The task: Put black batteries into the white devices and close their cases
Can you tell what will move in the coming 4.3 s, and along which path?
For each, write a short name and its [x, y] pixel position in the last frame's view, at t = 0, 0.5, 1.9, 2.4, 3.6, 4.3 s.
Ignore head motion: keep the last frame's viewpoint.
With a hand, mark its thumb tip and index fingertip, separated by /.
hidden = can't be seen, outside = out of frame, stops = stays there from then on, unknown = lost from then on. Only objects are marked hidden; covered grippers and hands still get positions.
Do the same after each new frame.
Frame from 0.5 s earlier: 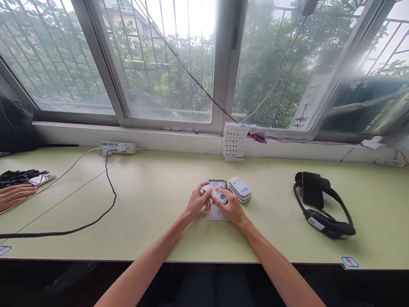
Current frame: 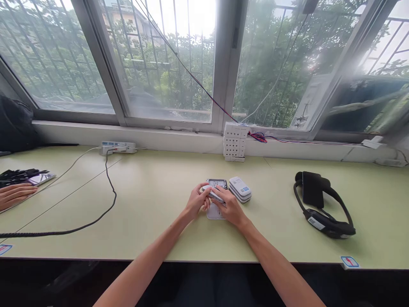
white device with blue label: [214, 194] [214, 193] [239, 180] stops
white device with open battery compartment: [218, 182] [218, 182] [218, 182] [218, 182] [217, 186] [216, 190]
left hand: [211, 187]/[211, 185] [213, 187]/[212, 184] [212, 189]/[211, 194] [212, 188]/[211, 192] [206, 190]/[206, 188] [206, 189]/[204, 189]
right hand: [214, 200]/[210, 188] [217, 199]/[210, 188] [236, 183]/[242, 178] [237, 184]/[239, 178] [226, 196]/[219, 190] [218, 202]/[218, 195]

